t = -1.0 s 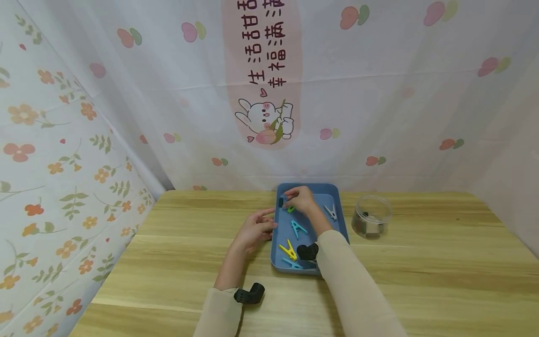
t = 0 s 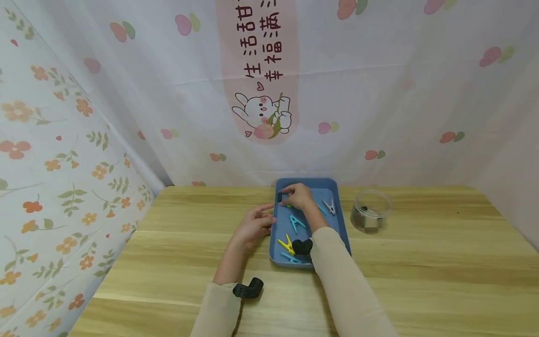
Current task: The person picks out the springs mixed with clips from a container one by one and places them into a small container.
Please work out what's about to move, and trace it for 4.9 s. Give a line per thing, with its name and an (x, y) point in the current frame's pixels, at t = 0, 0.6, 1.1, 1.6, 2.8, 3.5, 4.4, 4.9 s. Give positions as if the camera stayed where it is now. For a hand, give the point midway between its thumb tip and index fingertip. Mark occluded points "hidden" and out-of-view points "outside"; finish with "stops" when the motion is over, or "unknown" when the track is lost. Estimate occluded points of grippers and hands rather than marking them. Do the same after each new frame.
small black spring: (280, 198) (280, 196) (282, 192) (284, 188) (292, 190) (294, 189) (302, 191) (305, 195)
right hand: (283, 198) (282, 197) (285, 193) (287, 190) (294, 191) (297, 191) (304, 192) (309, 196)

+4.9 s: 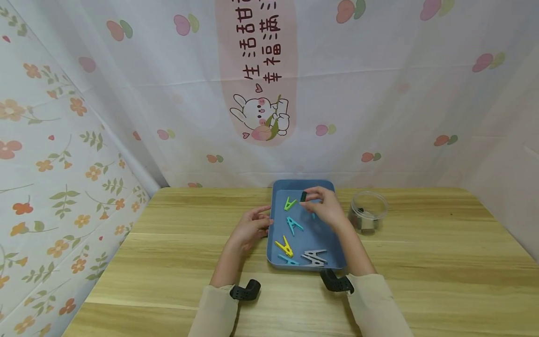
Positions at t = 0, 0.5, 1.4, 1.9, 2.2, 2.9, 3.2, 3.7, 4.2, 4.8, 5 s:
small black spring: (303, 197) (307, 199) (316, 201) (320, 201) (320, 203) (332, 206) (340, 205) (352, 206) (363, 206) (372, 204) (373, 204)
right hand: (306, 197) (310, 200) (318, 202) (322, 201) (323, 204) (334, 208) (343, 207) (355, 208) (366, 207) (374, 204) (376, 203)

